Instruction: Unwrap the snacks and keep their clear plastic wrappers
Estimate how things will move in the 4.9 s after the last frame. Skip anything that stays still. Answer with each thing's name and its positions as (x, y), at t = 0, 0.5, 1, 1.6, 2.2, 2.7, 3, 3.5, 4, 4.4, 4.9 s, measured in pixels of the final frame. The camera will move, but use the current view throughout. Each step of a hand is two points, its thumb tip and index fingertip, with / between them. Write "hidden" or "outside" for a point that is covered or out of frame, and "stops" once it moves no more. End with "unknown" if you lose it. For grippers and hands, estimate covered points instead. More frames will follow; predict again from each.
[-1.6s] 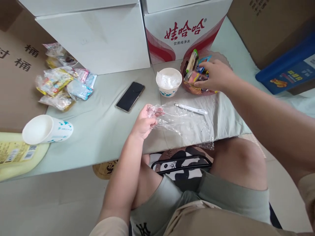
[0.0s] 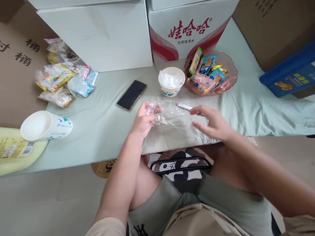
clear plastic wrapper: (173, 121) (162, 118) (163, 124) (162, 122) (160, 121) (163, 117) (164, 117) (165, 119) (165, 115) (164, 118) (167, 133)
left hand: (154, 120)/(150, 108) (146, 108)/(139, 102) (138, 107)/(135, 108) (138, 119)/(136, 120) (138, 110)/(138, 108) (133, 111)/(132, 111) (140, 113)/(138, 113) (140, 113)/(138, 116) (139, 113)/(136, 111) (137, 118)/(135, 114) (142, 122)/(145, 109)
right hand: (192, 118)/(190, 112) (184, 133)/(183, 135) (189, 141)/(191, 143) (203, 157)/(190, 121) (172, 149)/(168, 139) (190, 130)/(184, 123) (191, 122)/(187, 127) (191, 116)/(188, 122) (195, 114)/(194, 116) (192, 118)/(193, 109) (186, 144)/(181, 123)

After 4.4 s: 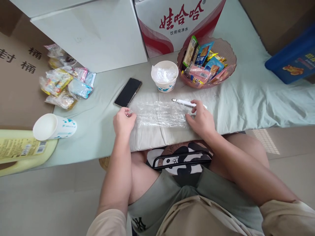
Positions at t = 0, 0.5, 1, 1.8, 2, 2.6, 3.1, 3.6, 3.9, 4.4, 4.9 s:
clear plastic wrapper: (159, 114) (163, 129) (163, 126) (164, 112) (164, 110) (154, 109) (157, 117) (166, 122) (168, 122) (164, 109) (165, 116)
left hand: (133, 115)/(131, 112) (139, 119)/(141, 107) (151, 117)/(149, 105) (160, 112)/(156, 108) (160, 111)/(155, 107) (145, 104)/(141, 103) (139, 103)/(133, 100) (152, 107)/(148, 103) (160, 113)/(160, 109) (160, 115)/(161, 109) (150, 122)/(149, 124)
right hand: (188, 114)/(189, 104) (182, 139)/(176, 118) (176, 124)/(172, 125) (174, 113)/(174, 112) (170, 117)/(171, 118) (172, 117)/(171, 110) (171, 125)/(171, 111) (173, 115)/(171, 111) (177, 111)/(180, 111) (177, 113)/(173, 107) (180, 120)/(180, 123)

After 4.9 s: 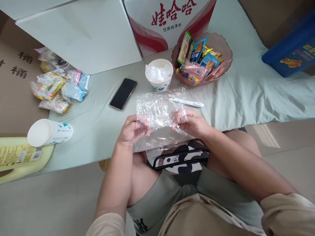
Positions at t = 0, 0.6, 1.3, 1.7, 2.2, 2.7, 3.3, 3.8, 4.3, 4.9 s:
clear plastic wrapper: (160, 117) (163, 123) (165, 134) (164, 127) (165, 113) (166, 113) (164, 113) (167, 110) (165, 117) (173, 112)
left hand: (145, 124)/(144, 126) (147, 111)/(152, 115) (157, 127)/(152, 114) (159, 122)/(156, 121) (155, 112)/(151, 113) (152, 114)/(149, 111) (155, 117)/(146, 112) (165, 120)/(161, 108) (165, 114)/(163, 119) (171, 111)/(167, 112)
right hand: (176, 120)/(176, 123) (177, 119)/(174, 122) (171, 127)/(167, 112) (171, 120)/(173, 118) (172, 113)/(172, 110) (178, 109)/(175, 107) (174, 112)/(179, 104) (172, 119)/(175, 119) (170, 115)/(174, 107) (175, 106)/(176, 103)

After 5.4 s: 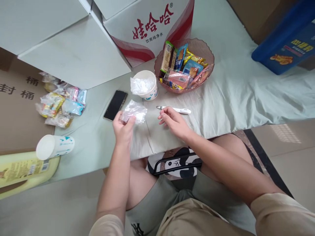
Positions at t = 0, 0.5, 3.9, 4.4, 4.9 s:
clear plastic wrapper: (72, 108) (72, 108) (72, 108) (83, 109) (162, 135)
blue and red snack packets: (72, 108) (72, 108) (72, 108) (84, 109) (162, 135)
left hand: (137, 116)/(129, 116) (145, 85)/(146, 79) (90, 121)/(81, 117) (79, 112)/(76, 109) (161, 132)/(160, 126)
right hand: (160, 114)/(160, 117) (159, 116)/(158, 123) (157, 124)/(157, 130) (158, 125)/(158, 131) (157, 137)/(153, 119)

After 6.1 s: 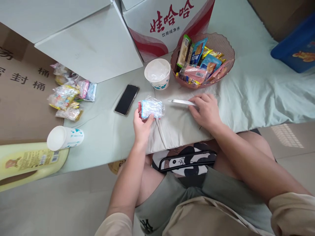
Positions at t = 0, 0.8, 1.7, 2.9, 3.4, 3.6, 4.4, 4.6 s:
clear plastic wrapper: (152, 108) (147, 105) (155, 118) (160, 127) (165, 129) (165, 129) (165, 118) (166, 117)
blue and red snack packets: (150, 109) (146, 106) (170, 120) (174, 115) (175, 113) (177, 115) (237, 49) (234, 18)
white utility knife: (185, 102) (176, 109) (192, 104) stops
left hand: (154, 113)/(144, 106) (146, 108)/(139, 104) (144, 113)/(141, 112) (144, 115)/(140, 112) (161, 123)/(153, 125) (159, 123)/(149, 119) (152, 120)/(146, 110) (152, 120)/(147, 109)
right hand: (189, 106)/(187, 104) (181, 112)/(178, 115) (184, 116)/(178, 115) (184, 118)/(179, 117) (176, 123)/(171, 109) (176, 124)/(171, 110) (237, 49)/(230, 46) (239, 10)/(245, 25)

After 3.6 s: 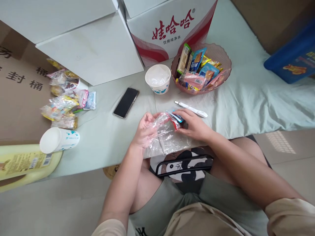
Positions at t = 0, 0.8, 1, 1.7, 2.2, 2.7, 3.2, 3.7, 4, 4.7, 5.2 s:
clear plastic wrapper: (164, 133) (164, 122) (165, 121) (163, 123) (160, 128) (163, 129) (161, 125) (159, 128) (162, 126) (172, 115) (169, 115)
blue and red snack packets: (176, 119) (234, 59) (230, 31) (212, 52) (219, 55) stops
left hand: (159, 127)/(148, 123) (151, 124)/(146, 113) (152, 123)/(146, 112) (152, 120)/(145, 110) (146, 112)/(151, 115) (139, 112)/(145, 117) (125, 109)/(132, 106) (136, 119)/(130, 113) (133, 119)/(129, 114) (156, 132)/(157, 129) (142, 117)/(143, 120)
right hand: (175, 128)/(170, 114) (234, 60)/(228, 57) (236, 24)/(241, 38) (214, 55)/(217, 42) (175, 131)/(171, 128) (194, 117)/(189, 105) (183, 127)/(177, 121) (186, 145)/(178, 128) (189, 129)/(186, 131) (198, 102)/(201, 103) (194, 105)/(197, 99)

